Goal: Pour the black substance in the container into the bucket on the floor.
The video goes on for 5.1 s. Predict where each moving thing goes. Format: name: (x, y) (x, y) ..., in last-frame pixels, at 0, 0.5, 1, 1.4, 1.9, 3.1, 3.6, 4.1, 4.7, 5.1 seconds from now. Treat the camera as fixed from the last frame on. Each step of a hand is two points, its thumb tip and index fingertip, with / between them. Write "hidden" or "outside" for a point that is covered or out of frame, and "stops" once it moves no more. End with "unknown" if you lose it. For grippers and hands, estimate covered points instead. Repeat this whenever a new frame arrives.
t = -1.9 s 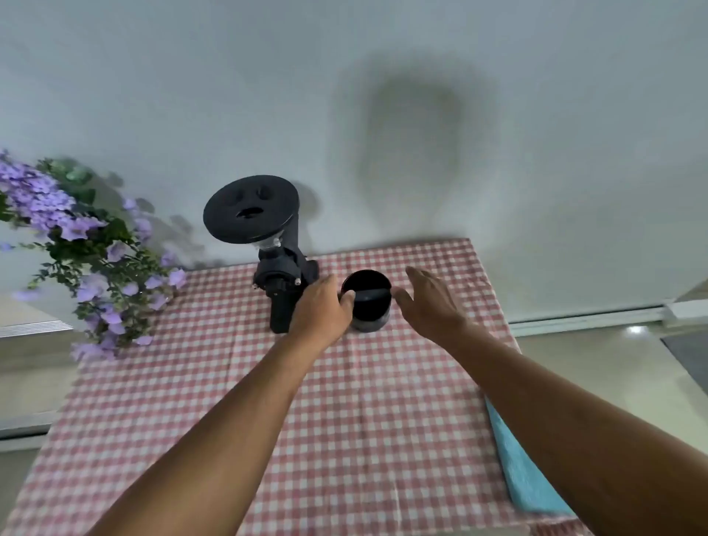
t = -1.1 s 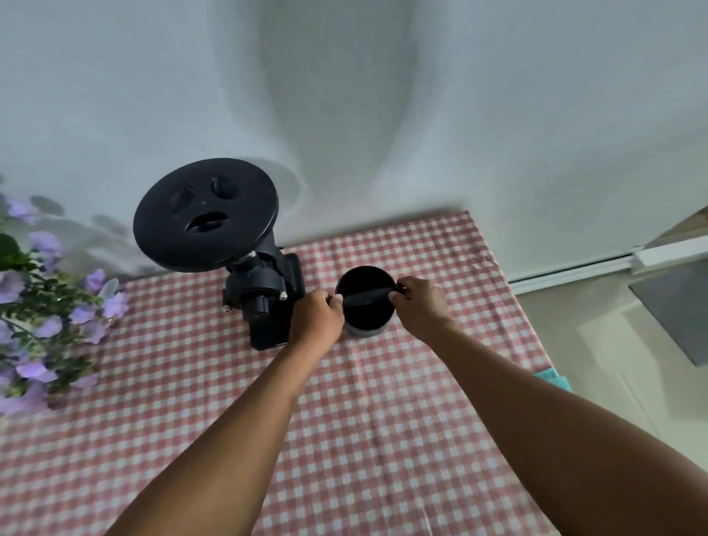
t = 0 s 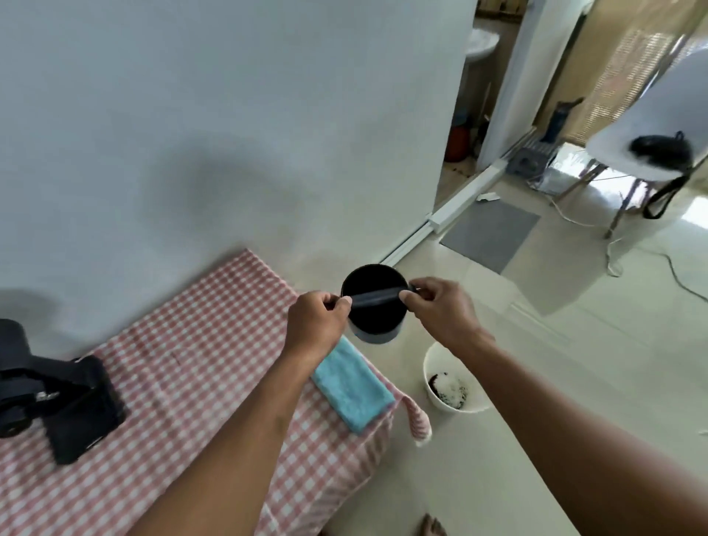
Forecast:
black cylindrical container with crossbar: (375, 302) (508, 301) (508, 294) (499, 298) (485, 339) (476, 355) (481, 351) (477, 350) (479, 348) (484, 351)
left hand: (354, 296)/(351, 316) (485, 289)/(472, 304) (493, 274)/(485, 293) (489, 292)/(484, 302) (480, 337)/(472, 341) (483, 371)/(463, 342) (484, 366)/(467, 336) stops
right hand: (410, 292)/(410, 292) (543, 295)/(539, 297) (535, 279)/(527, 273) (521, 303)/(519, 305) (512, 360)/(508, 359) unknown

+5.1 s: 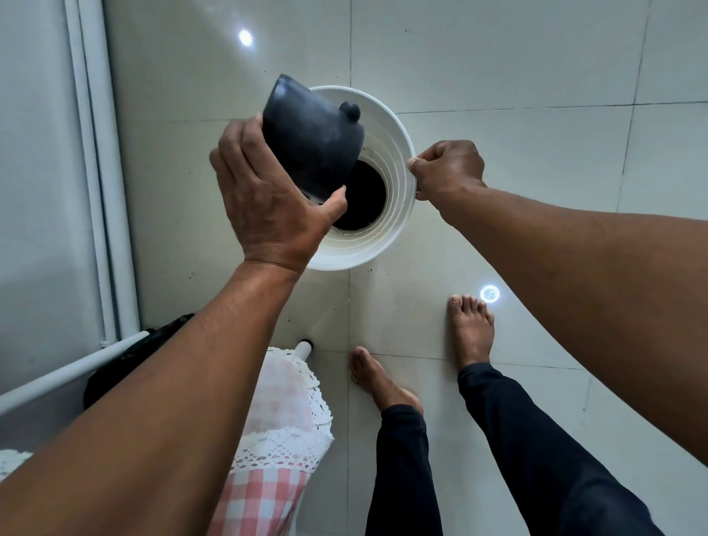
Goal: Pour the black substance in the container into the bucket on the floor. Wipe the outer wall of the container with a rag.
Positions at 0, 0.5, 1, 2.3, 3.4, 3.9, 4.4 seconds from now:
black cylindrical container with crossbar: (312, 137) (302, 155) (263, 149) hidden hidden hidden hidden
left hand: (337, 178)/(251, 132) (339, 189)/(254, 153) (272, 146)/(254, 169) unknown
right hand: (414, 162)/(416, 170) (413, 163)/(417, 169) (411, 146)/(405, 147) unknown

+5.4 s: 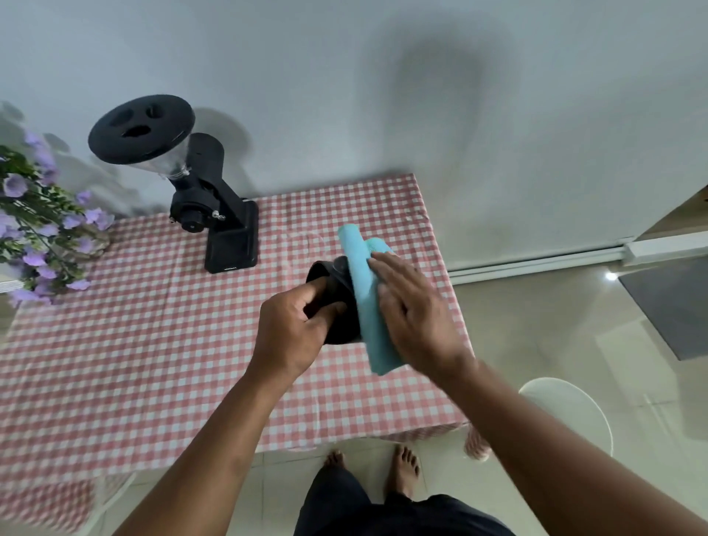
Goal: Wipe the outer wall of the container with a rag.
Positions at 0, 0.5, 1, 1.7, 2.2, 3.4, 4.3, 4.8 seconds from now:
black cylindrical container with crossbar: (347, 302) (347, 303) (348, 297) (339, 274) (339, 275) (373, 279) (347, 280) (374, 293)
light blue rag: (374, 300) (377, 297) (383, 305) (384, 290) (379, 273) (412, 269) (385, 278) (397, 273)
left hand: (340, 302)/(341, 282) (344, 302)/(344, 281) (332, 291)/(330, 266) (315, 263)/(327, 262) (334, 285)/(342, 276) (353, 292)/(360, 271) (333, 296)/(342, 288) (351, 292)/(362, 279)
right hand: (382, 288)/(371, 270) (375, 292)/(372, 269) (377, 275)/(375, 257) (375, 293)/(384, 265) (378, 283)/(365, 251) (409, 220)/(383, 220) (384, 267)/(393, 227) (396, 235)/(378, 231)

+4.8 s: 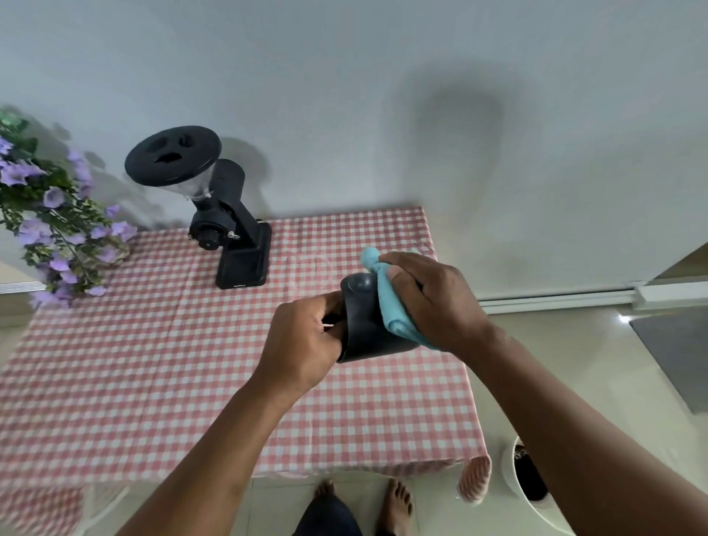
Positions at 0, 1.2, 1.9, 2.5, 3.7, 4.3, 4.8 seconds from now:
black cylindrical container with crossbar: (373, 322) (353, 307) (355, 301) (334, 320) (334, 326) (375, 333) (342, 360)
light blue rag: (396, 304) (386, 300) (390, 292) (368, 311) (367, 320) (417, 318) (431, 399)
left hand: (351, 319)/(362, 308) (329, 308)/(338, 279) (346, 304)/(342, 297) (343, 320)/(341, 300) (335, 322)/(338, 303) (359, 325)/(362, 306) (322, 352)/(324, 332)
right hand: (396, 269)/(381, 263) (382, 269)/(370, 259) (378, 296)/(383, 261) (354, 290)/(345, 274) (344, 378)/(365, 279) (426, 320)/(418, 317) (438, 459)/(431, 413)

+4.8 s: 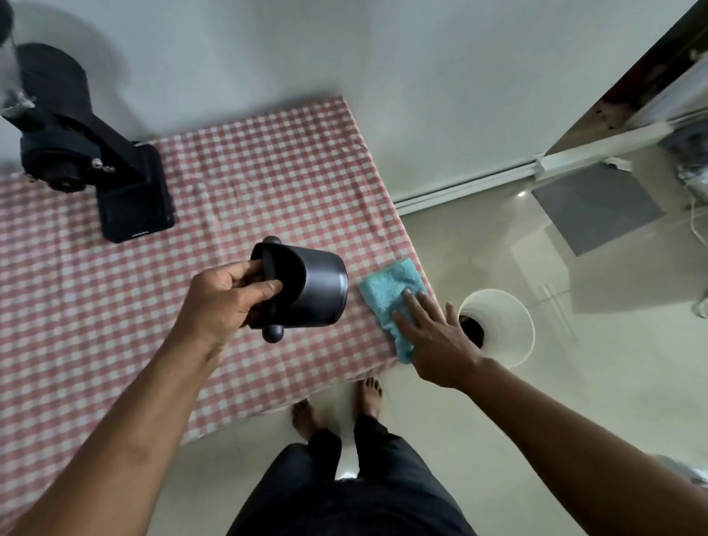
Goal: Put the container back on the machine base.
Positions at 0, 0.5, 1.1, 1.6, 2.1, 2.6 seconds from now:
black cylindrical container with crossbar: (300, 287) (288, 286) (242, 263) (205, 235) (132, 250) (109, 245)
left hand: (276, 284)/(270, 262) (264, 282)/(265, 244) (230, 261)/(242, 229) (154, 237)/(164, 253) (87, 258)/(93, 260) (75, 250)/(72, 253)
right hand: (412, 351)/(398, 313) (336, 279)/(340, 250) (266, 237)/(263, 230) (240, 219)/(234, 214) (162, 235)/(164, 227) (138, 234)/(143, 229)

